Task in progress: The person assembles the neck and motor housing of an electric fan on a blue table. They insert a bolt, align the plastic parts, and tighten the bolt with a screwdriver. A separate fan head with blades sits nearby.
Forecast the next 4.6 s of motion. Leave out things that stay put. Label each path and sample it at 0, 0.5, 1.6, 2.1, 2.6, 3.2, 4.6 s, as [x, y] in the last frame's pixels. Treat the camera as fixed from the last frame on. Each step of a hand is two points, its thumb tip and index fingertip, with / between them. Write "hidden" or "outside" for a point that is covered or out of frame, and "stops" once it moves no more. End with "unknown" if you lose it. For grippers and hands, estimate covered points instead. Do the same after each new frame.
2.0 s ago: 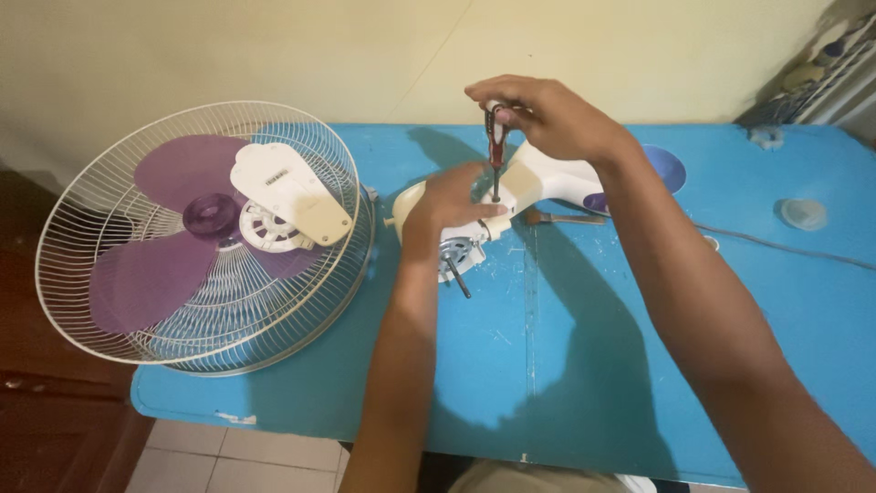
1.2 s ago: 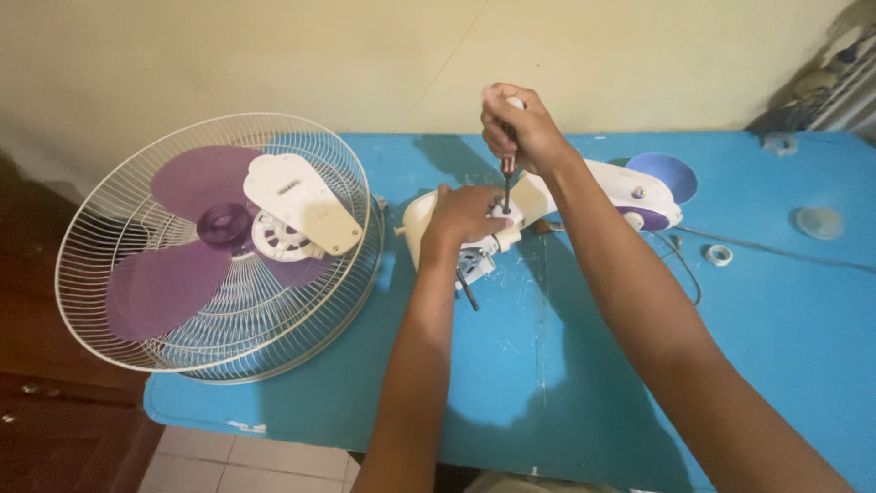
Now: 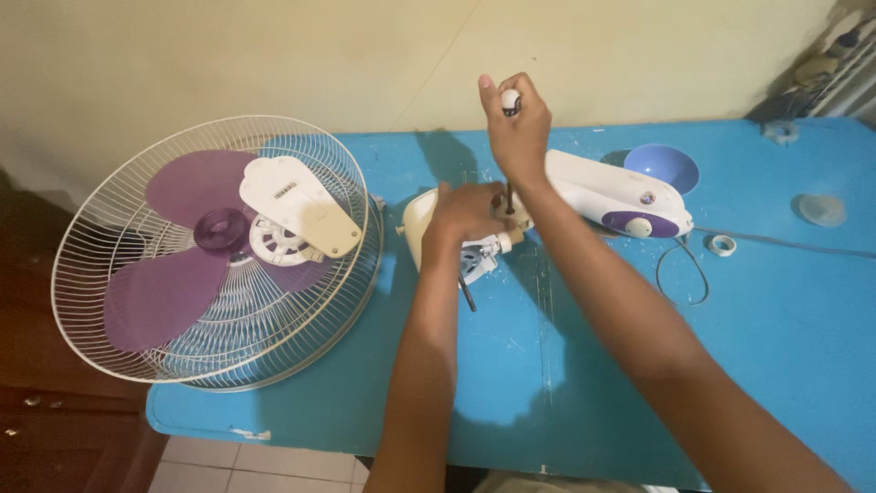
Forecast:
flag-patterned screwdriver: [511, 148] [555, 226] [586, 256] [586, 256] [586, 256] [586, 256] [595, 334]
white fan motor and neck assembly: [553, 185] [533, 198] [534, 195] [537, 188] [549, 184] [557, 188] [553, 153]
small wooden-handled brush: hidden hidden [548, 221] [687, 152] [715, 173] [764, 188] [764, 188]
small blue bowl: [662, 170] [662, 170] [662, 170] [662, 170] [703, 168] [738, 181] [738, 181]
left hand: [509, 229]/[500, 205] [512, 228]/[505, 193] [511, 224]/[505, 191] [514, 219]/[509, 191] [519, 216]/[512, 188] [540, 254]/[505, 200] [504, 221]/[487, 171]
right hand: [484, 80]/[498, 101] [541, 234]/[553, 220] [553, 250]/[542, 227] [682, 160]/[682, 148] [729, 177]/[727, 167] [655, 213]/[664, 172] [584, 362]/[562, 336]

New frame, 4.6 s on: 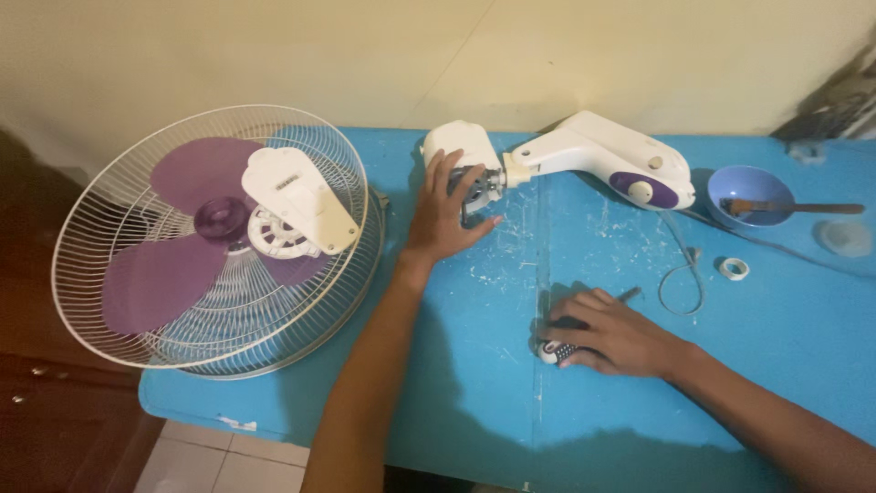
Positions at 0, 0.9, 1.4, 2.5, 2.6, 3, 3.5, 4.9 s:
flag-patterned screwdriver: [575, 338] [485, 241] stops
white fan motor and neck assembly: [547, 152] [534, 149] [526, 150] [512, 152] stops
small wooden-handled brush: [791, 208] [791, 208] [791, 208] hidden hidden hidden hidden [759, 186]
round white slotted motor cover: [281, 233] [281, 233] [281, 233] [291, 229] [284, 223] [285, 214] [217, 170] [557, 287]
flat white plastic cover plate: [298, 199] [298, 199] [298, 199] [298, 199] [293, 185] [282, 172] [281, 161] [267, 194]
left hand: [496, 219]/[481, 167] [431, 196]/[416, 157] [422, 198]/[413, 157] [265, 247]/[258, 241] [238, 234]/[218, 222] [239, 227]/[220, 214] [130, 192]/[103, 170] [544, 254]/[552, 250]
right hand: [565, 366]/[545, 339] [489, 192]/[500, 156] [485, 192]/[499, 155] [325, 230]/[313, 197] [295, 242]/[282, 200] [270, 235]/[261, 200] [266, 211]/[267, 180] [824, 177]/[834, 182]

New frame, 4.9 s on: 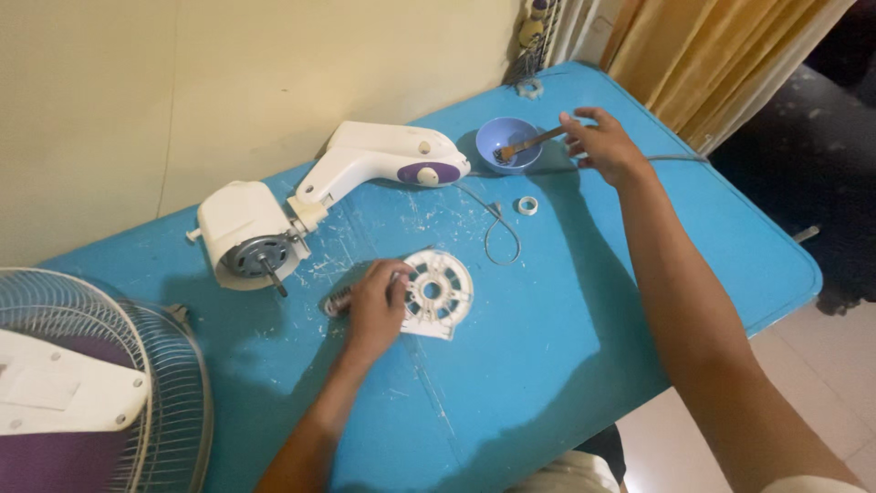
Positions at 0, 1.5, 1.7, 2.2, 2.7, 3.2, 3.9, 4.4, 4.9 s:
small wooden-handled brush: [531, 141] [379, 291] [374, 292] [378, 297] [361, 304] [377, 303] [366, 310] [366, 320] [361, 310]
round white slotted motor cover: [433, 292] [377, 332] [374, 335] [354, 332] [355, 336] [349, 336] [347, 339] [343, 339] [350, 336]
left hand: [402, 279]/[407, 271] [379, 390]/[352, 348] [376, 392]/[349, 352] [354, 397]/[335, 348] [358, 393]/[341, 350] [360, 383]/[332, 348] [359, 388]/[330, 352] [368, 391]/[325, 352] [357, 383]/[332, 354]
right hand: [565, 119]/[573, 119] [375, 295]/[373, 293] [375, 292]/[374, 291] [380, 303]/[373, 297] [367, 312]/[359, 305] [375, 306]/[375, 300] [364, 311]/[360, 313] [367, 319]/[359, 315] [367, 312]/[360, 309]

